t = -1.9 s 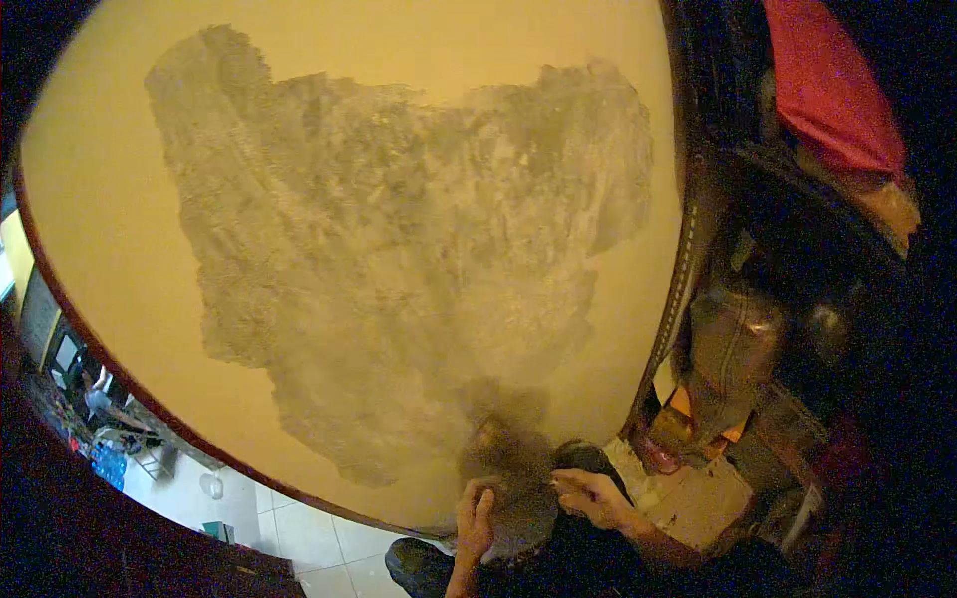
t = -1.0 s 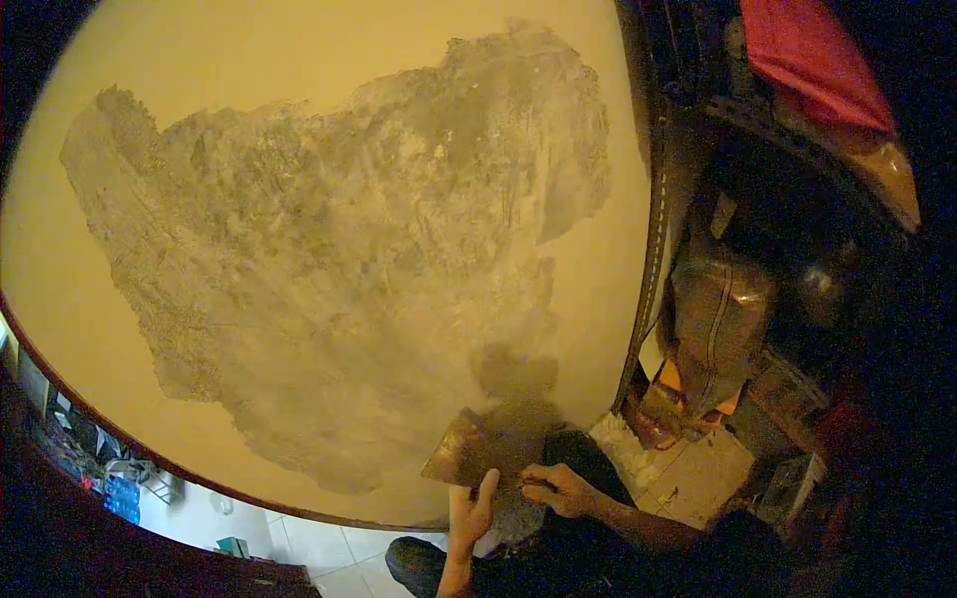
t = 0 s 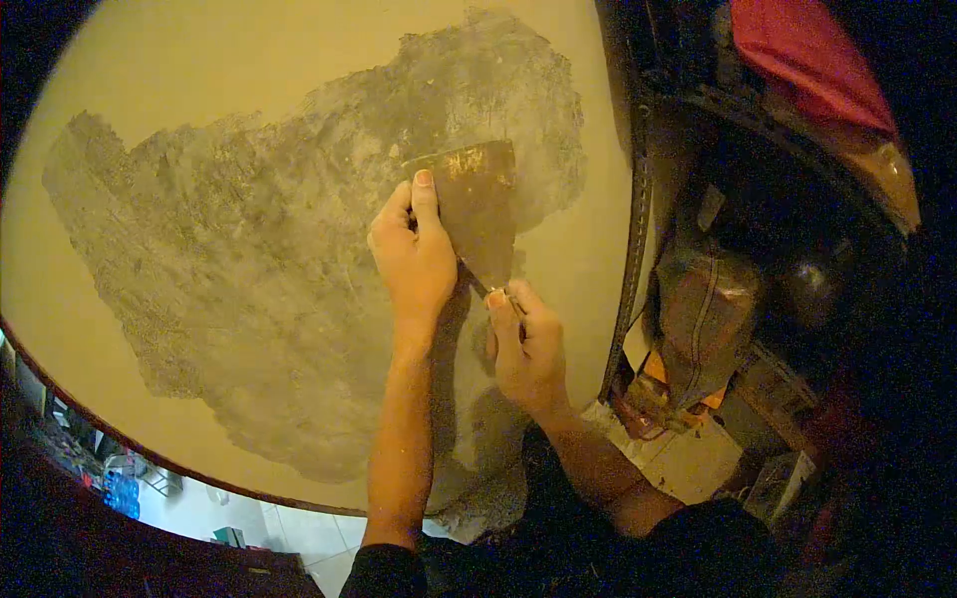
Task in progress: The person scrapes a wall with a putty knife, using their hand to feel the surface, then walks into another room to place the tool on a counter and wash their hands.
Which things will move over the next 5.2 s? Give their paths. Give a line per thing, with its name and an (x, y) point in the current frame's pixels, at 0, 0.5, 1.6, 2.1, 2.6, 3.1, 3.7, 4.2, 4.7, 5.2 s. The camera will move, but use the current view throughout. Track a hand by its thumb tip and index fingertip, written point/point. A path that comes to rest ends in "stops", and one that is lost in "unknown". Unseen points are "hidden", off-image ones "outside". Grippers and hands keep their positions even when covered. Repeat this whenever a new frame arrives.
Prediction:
metal putty knife with wooden handle: (480, 227) (472, 217) (470, 215) (470, 219) (467, 206) (466, 215) (471, 217) (473, 223) (470, 229) (468, 216)
left hand: (421, 173)/(435, 207) (413, 163)/(426, 202) (411, 159)/(438, 186) (408, 163)/(426, 216) (403, 150)/(429, 200) (403, 161)/(425, 212) (407, 158)/(425, 210) (413, 163)/(420, 213) (412, 167)/(413, 203) (410, 148)/(413, 199)
right hand: (496, 293)/(495, 318) (480, 287)/(483, 308) (474, 289)/(485, 308) (474, 293)/(487, 311) (472, 286)/(483, 299) (470, 291)/(480, 305) (477, 287)/(487, 302) (490, 288)/(499, 309) (479, 294)/(488, 315) (482, 280)/(489, 300)

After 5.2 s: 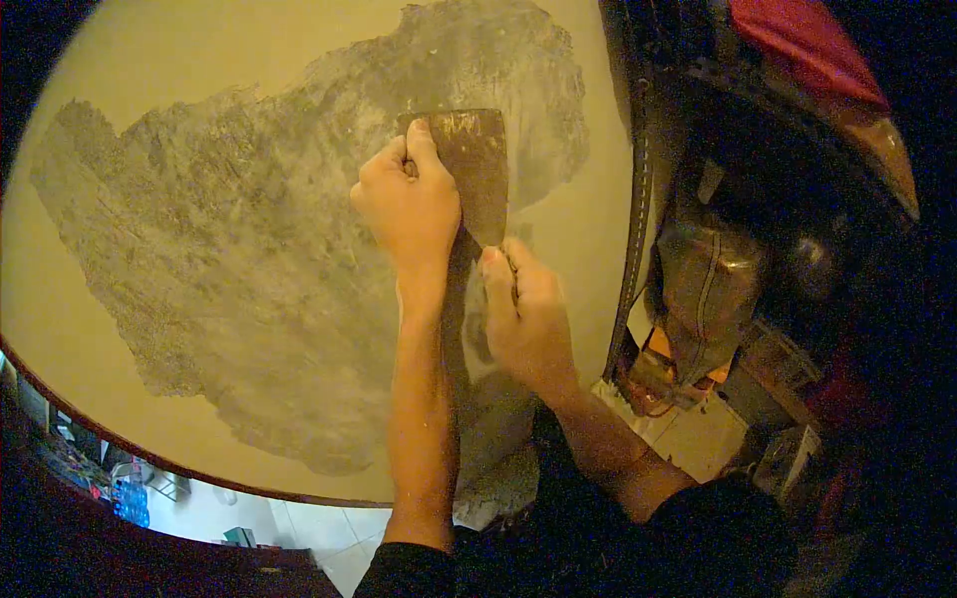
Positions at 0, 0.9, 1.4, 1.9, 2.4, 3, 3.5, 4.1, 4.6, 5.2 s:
metal putty knife with wooden handle: (477, 188) (482, 200) (490, 209) (481, 196) (498, 273) (588, 250) (518, 191) (496, 175) (464, 184) (463, 180)
left hand: (415, 120)/(419, 173) (412, 134)/(421, 180) (428, 145)/(432, 191) (419, 125)/(416, 166) (441, 230)/(445, 255) (426, 198)/(401, 127) (303, 291)/(246, 258) (297, 309)/(240, 280) unknown
right hand: (495, 253)/(501, 274) (495, 260)/(507, 282) (504, 268)/(512, 282) (481, 272)/(493, 257) (510, 347)/(516, 349) (591, 319)/(571, 318) (515, 273)/(507, 280) (506, 252)/(509, 253) (497, 255)/(502, 248) (498, 259)/(502, 247)

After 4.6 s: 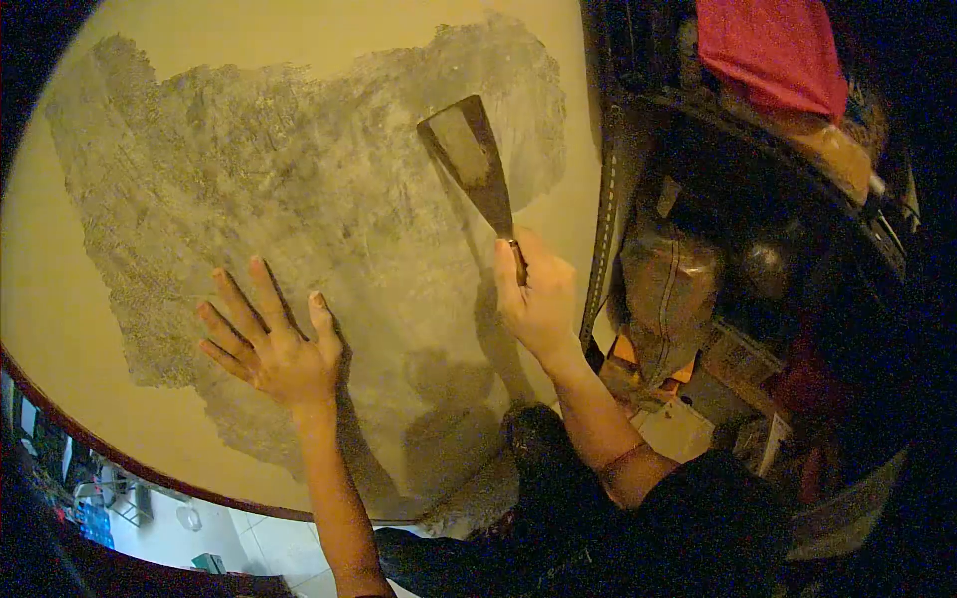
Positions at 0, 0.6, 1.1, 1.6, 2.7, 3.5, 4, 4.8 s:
metal putty knife with wooden handle: (478, 179) (478, 176) (477, 177) (502, 170) (486, 176) (483, 177) (476, 210) (476, 196)
right hand: (505, 240)/(507, 235) (506, 242)/(507, 234) (507, 241)/(508, 231) (507, 241)/(510, 240) (506, 243)/(507, 240) (494, 252)/(498, 253) (499, 256)/(486, 274) (505, 232)/(485, 255)

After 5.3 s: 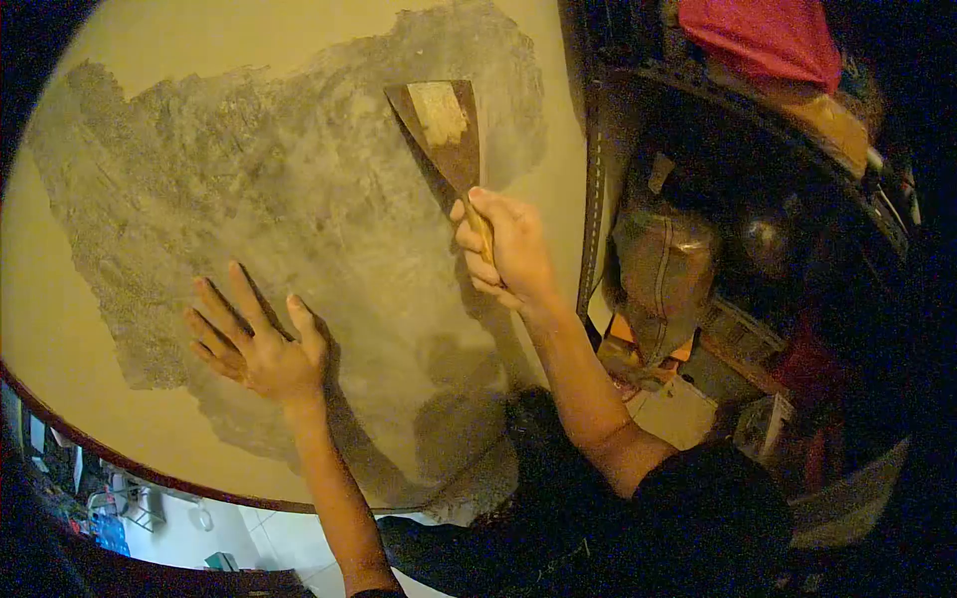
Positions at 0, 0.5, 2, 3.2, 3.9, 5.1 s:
metal putty knife with wooden handle: (450, 152) (463, 170) (338, 132) (331, 108) (350, 131) (327, 100)
left hand: (287, 292)/(236, 261) (283, 297)/(232, 266) (323, 167)/(290, 95) (324, 148)/(286, 89) (349, 169)/(307, 110) (326, 137)/(280, 83)
right hand: (476, 195)/(460, 221) (492, 219)/(473, 239) (362, 214)/(359, 139) (362, 174)/(352, 113) (383, 194)/(374, 139) (358, 175)/(351, 119)

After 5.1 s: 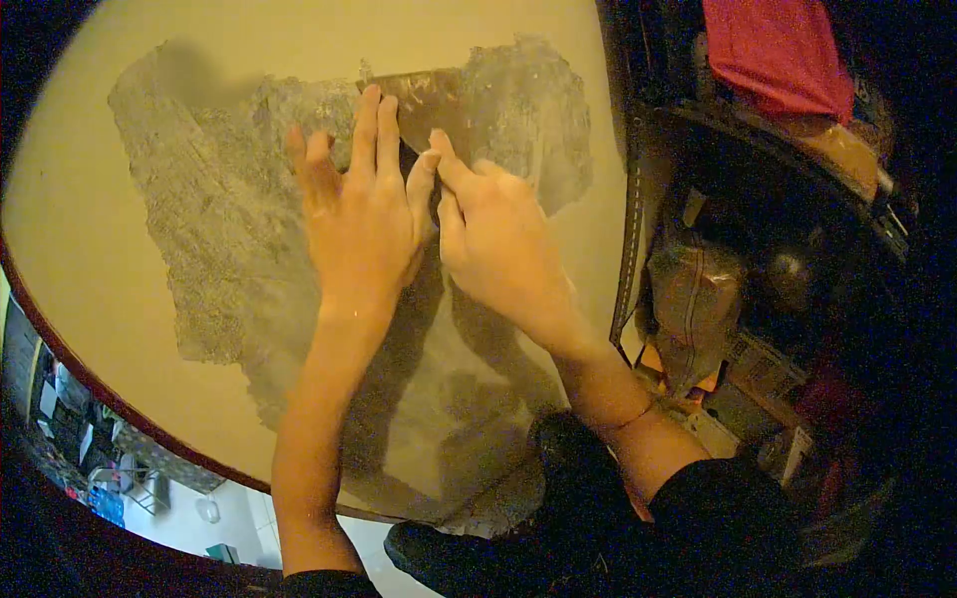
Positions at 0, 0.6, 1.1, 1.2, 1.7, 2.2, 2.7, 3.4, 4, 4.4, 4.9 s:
metal putty knife with wooden handle: (429, 127) (434, 140) (428, 115) (428, 78) (442, 139) (423, 150) (441, 142) (442, 137) (445, 134) (444, 132) (449, 144)
left hand: (425, 158)/(388, 105) (431, 171)/(394, 118) (426, 148)/(399, 100) (427, 110)/(405, 63) (440, 170)/(401, 116) (427, 177)/(389, 131) (441, 166)/(399, 117) (431, 162)/(404, 111) (438, 160)/(406, 108) (435, 157)/(406, 102) (439, 168)/(412, 115)
right hand: (453, 194)/(446, 146) (458, 199)/(454, 152) (438, 180)/(444, 131) (439, 128)/(443, 93) (464, 199)/(457, 156) (450, 199)/(442, 167) (470, 187)/(459, 150) (454, 193)/(458, 152) (468, 181)/(464, 146) (451, 180)/(453, 143) (456, 195)/(461, 148)

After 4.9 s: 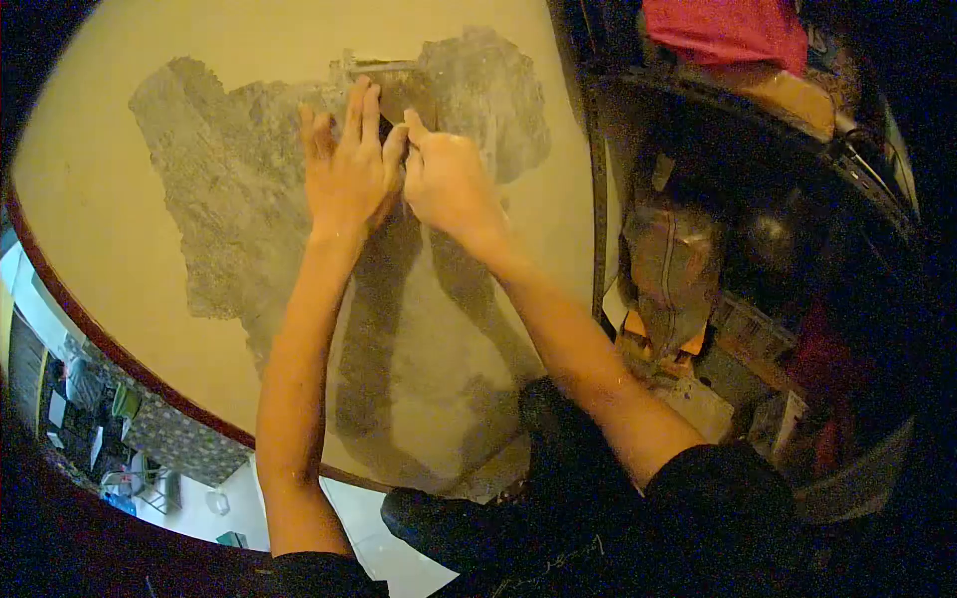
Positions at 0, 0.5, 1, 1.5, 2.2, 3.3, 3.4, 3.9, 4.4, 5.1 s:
metal putty knife with wooden handle: (404, 111) (400, 103) (402, 99) (400, 66) (422, 118) (430, 111) (426, 101) (423, 70) (531, 262) (508, 256)
left hand: (397, 132)/(372, 91) (394, 123)/(369, 78) (397, 90)/(389, 134) (396, 52)/(387, 89) (405, 92)/(404, 128) (407, 86)/(409, 124) (400, 73)/(402, 113) (396, 39)/(399, 77) (446, 387)/(448, 408) (362, 411)/(342, 397)
right hand: (410, 151)/(415, 114) (404, 142)/(409, 112) (414, 142)/(412, 111) (399, 115)/(399, 99) (438, 178)/(446, 133) (452, 150)/(450, 129) (440, 144)/(440, 122) (442, 107)/(441, 83) (563, 306)/(559, 285) (534, 304)/(532, 274)

